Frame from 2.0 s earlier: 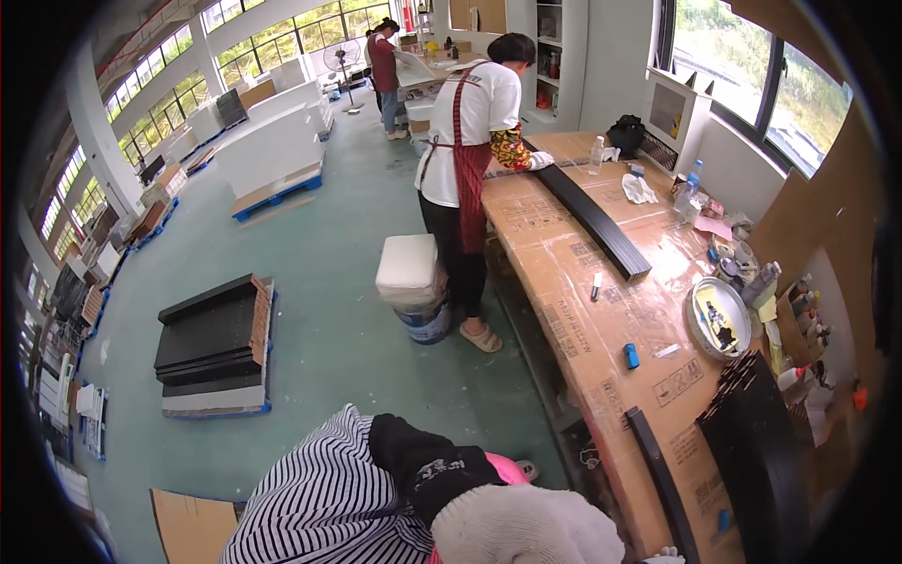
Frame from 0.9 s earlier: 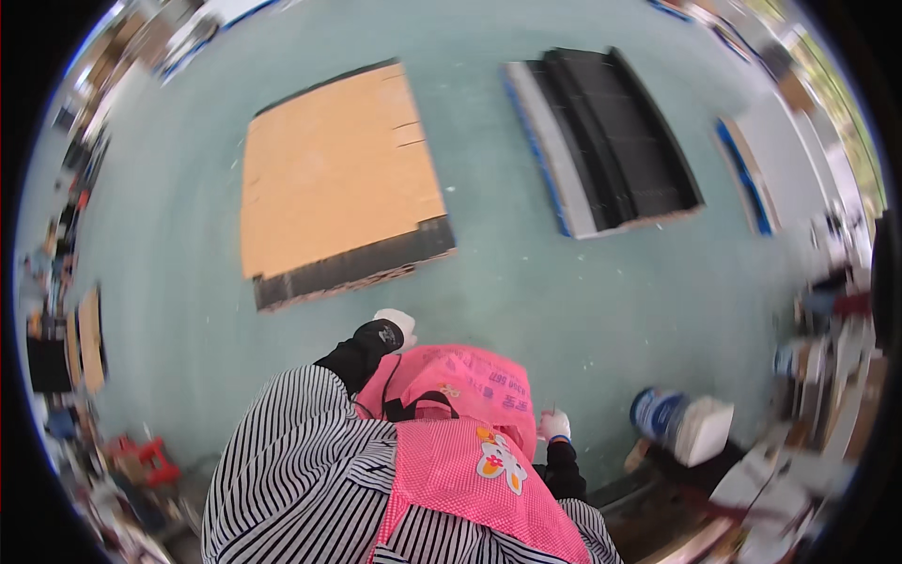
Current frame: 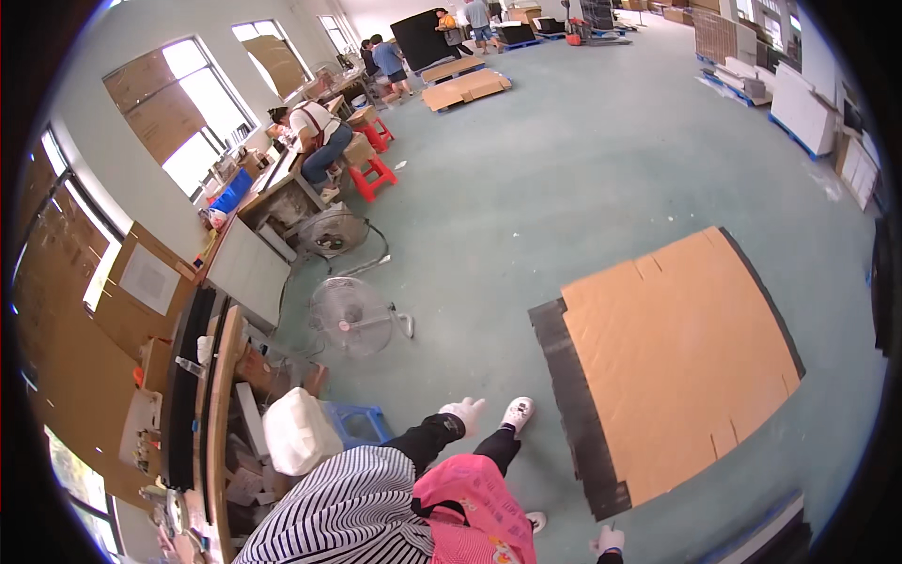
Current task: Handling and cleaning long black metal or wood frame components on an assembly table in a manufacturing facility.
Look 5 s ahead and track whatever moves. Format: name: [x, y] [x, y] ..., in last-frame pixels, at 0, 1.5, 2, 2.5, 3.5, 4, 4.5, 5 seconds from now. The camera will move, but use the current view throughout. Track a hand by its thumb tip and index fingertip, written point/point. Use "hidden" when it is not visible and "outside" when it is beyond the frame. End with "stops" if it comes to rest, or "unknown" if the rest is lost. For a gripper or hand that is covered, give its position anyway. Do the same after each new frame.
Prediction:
large brown cardboard sheet: [684, 352] [660, 330] [669, 357] [687, 446] [690, 462] [715, 464] [806, 421] [834, 261]
left hand: [476, 427]/[479, 401] [583, 263]/[574, 270] [630, 308]/[625, 316] [625, 481]/[632, 482] [654, 491]/[649, 487] [664, 517]/[656, 508] [721, 476]/[715, 465] [618, 198]/[647, 185]
right hand: [601, 526]/[597, 531] [533, 383]/[542, 402] [610, 445]/[628, 458] [574, 495]/[578, 512] [588, 528]/[591, 545] [596, 516]/[603, 533] [687, 523]/[696, 518] [693, 352]/[709, 352]

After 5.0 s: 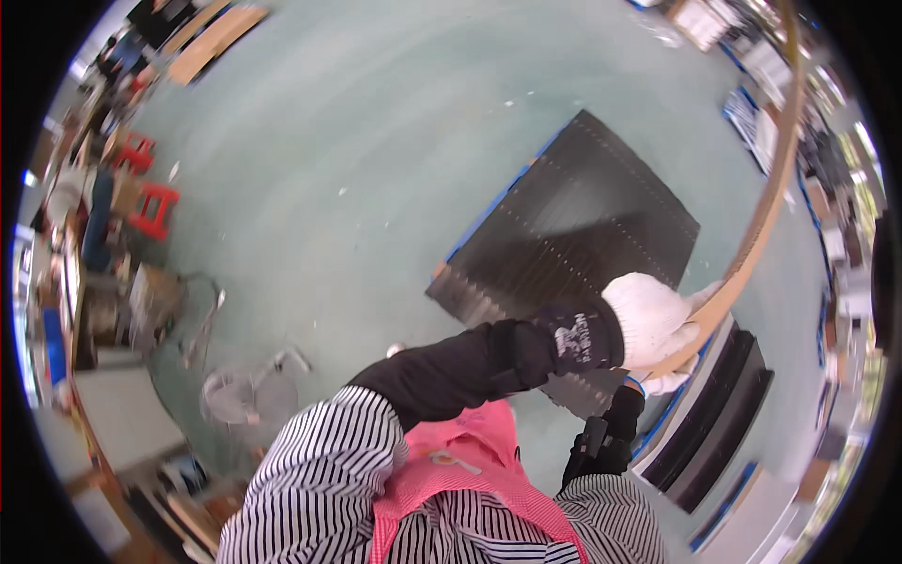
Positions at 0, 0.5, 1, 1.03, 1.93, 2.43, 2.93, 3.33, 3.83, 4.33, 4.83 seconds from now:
large brown cardboard sheet: [772, 204] [616, 41] outside outside outside outside outside outside outside outside outside
left hand: [689, 329]/[701, 276] [554, 61]/[565, 68] outside outside outside outside outside outside outside outside outside
right hand: [687, 357]/[695, 345] [650, 202]/[659, 191] [593, 25]/[599, 17] [583, 20]/[589, 12] outside outside outside outside outside outside outside

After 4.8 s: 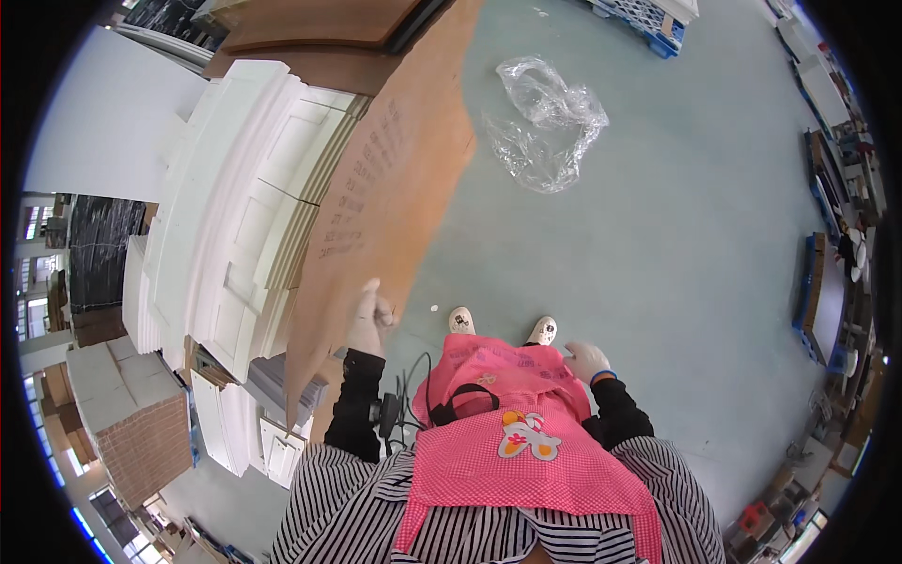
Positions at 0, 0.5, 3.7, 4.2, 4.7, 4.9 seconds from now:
large brown cardboard sheet: [383, 190] [394, 181] hidden [858, 418] stops
left hand: [372, 296]/[377, 284] [297, 221]/[277, 215] unknown
right hand: [568, 359]/[567, 349] [595, 356]/[598, 347] [734, 398]/[726, 401] [799, 377]/[794, 379] [781, 398]/[776, 399] [794, 412]/[789, 413]

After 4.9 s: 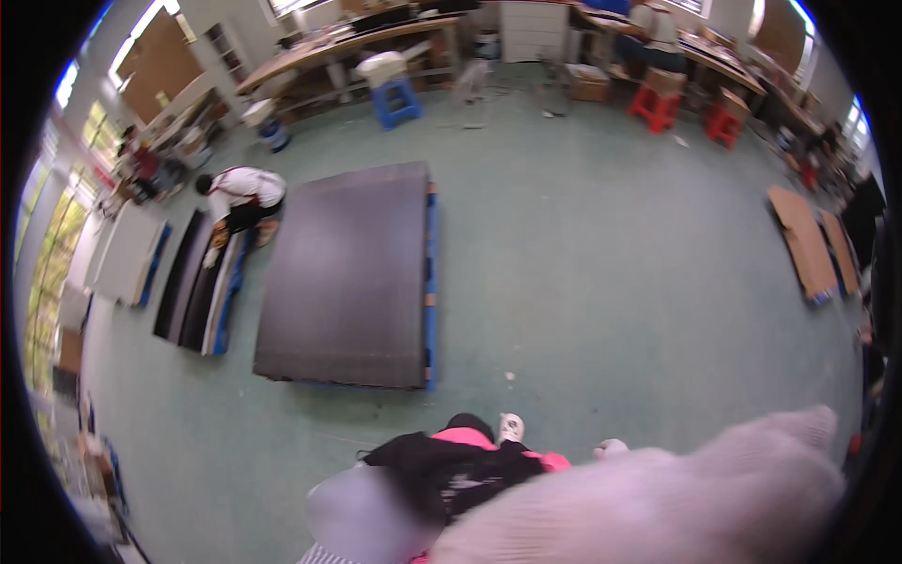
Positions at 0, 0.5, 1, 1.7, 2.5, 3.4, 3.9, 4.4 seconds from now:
left hand: outside [268, 59]/[320, 51] [361, 16]/[387, 26] [394, 104]/[387, 111] [398, 85]/[396, 91] [416, 92]/[417, 92] [399, 107]/[417, 113] [417, 155]/[432, 161]
right hand: [598, 451]/[599, 450] [543, 296]/[548, 297] [521, 204]/[525, 211] [492, 123]/[497, 128] [444, 89]/[445, 93] [377, 122]/[372, 127] [360, 136]/[358, 138] [385, 133]/[386, 138]

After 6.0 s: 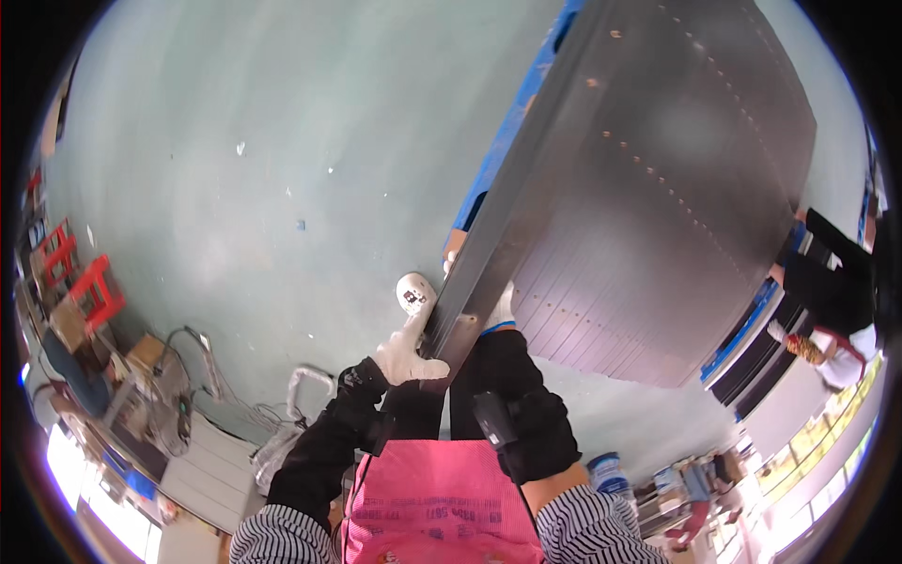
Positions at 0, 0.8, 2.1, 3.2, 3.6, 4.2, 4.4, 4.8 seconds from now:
bundle of long black strips: [514, 190] [532, 73] [429, 175] [443, 543] outside [421, 553] [423, 551] [432, 546]
left hand: [455, 370]/[434, 298] [613, 23]/[618, 26] [618, 323]/[592, 249] outside outside outside outside outside
right hand: [497, 251]/[477, 247] [475, 274]/[454, 274] [463, 494]/[426, 443] outside/[395, 563] outside outside/[366, 562] outside/[373, 560] outside/[385, 561]

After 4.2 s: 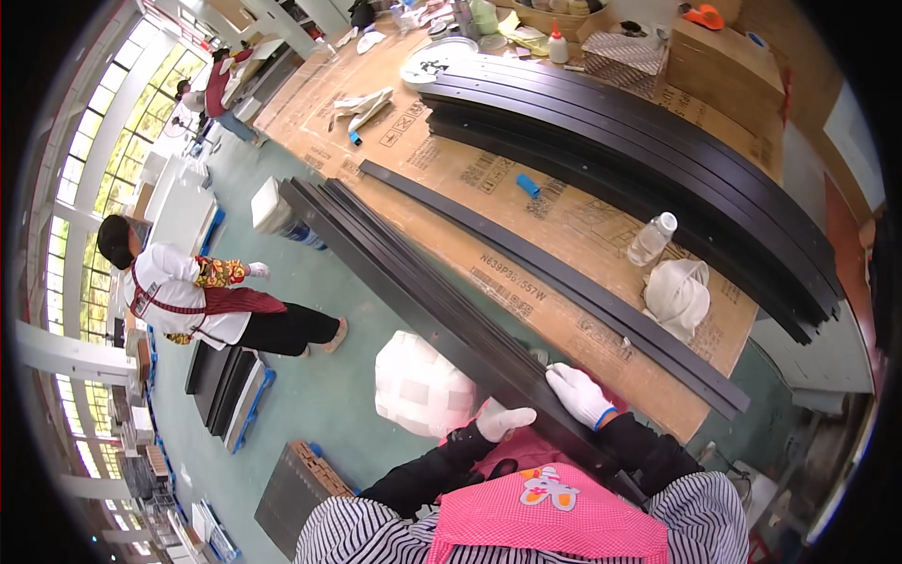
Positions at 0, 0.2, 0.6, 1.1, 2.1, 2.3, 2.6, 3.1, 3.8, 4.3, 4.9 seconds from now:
bundle of long black strips: [458, 324] [463, 301] [454, 286] [487, 299] [524, 309] [521, 302] [519, 306] [528, 315] [539, 332] stops
single long black strip: [564, 274] [564, 274] [564, 274] [564, 274] [563, 279] [558, 278] [544, 283] [559, 303] [559, 303] [566, 304] [572, 310]
white cleaning cloth: [676, 296] [676, 296] [676, 296] [676, 296] [676, 296] [676, 296] [676, 296] [674, 295] [722, 276] stops
small metal scraper blade: hidden hidden hidden hidden [603, 289] [594, 293] [583, 304] [664, 310] [762, 317] [645, 340] [651, 340]
left hand: [532, 414]/[540, 388] [547, 371]/[553, 359] [518, 330]/[535, 316] [505, 303]/[525, 310] [499, 264]/[520, 282] [502, 263]/[524, 279] [499, 264]/[523, 281] [491, 261]/[507, 284] [454, 269]/[497, 242] [479, 232]/[491, 221] [478, 235]/[485, 226]
right hand: [550, 374]/[551, 374] [556, 341]/[553, 336] [536, 308]/[535, 306] [540, 291]/[541, 288] [609, 302]/[619, 296] [604, 309]/[611, 291] [590, 313]/[595, 297] [674, 309]/[689, 279] [742, 331]/[762, 325] [647, 368]/[655, 348] [658, 361]/[666, 348]

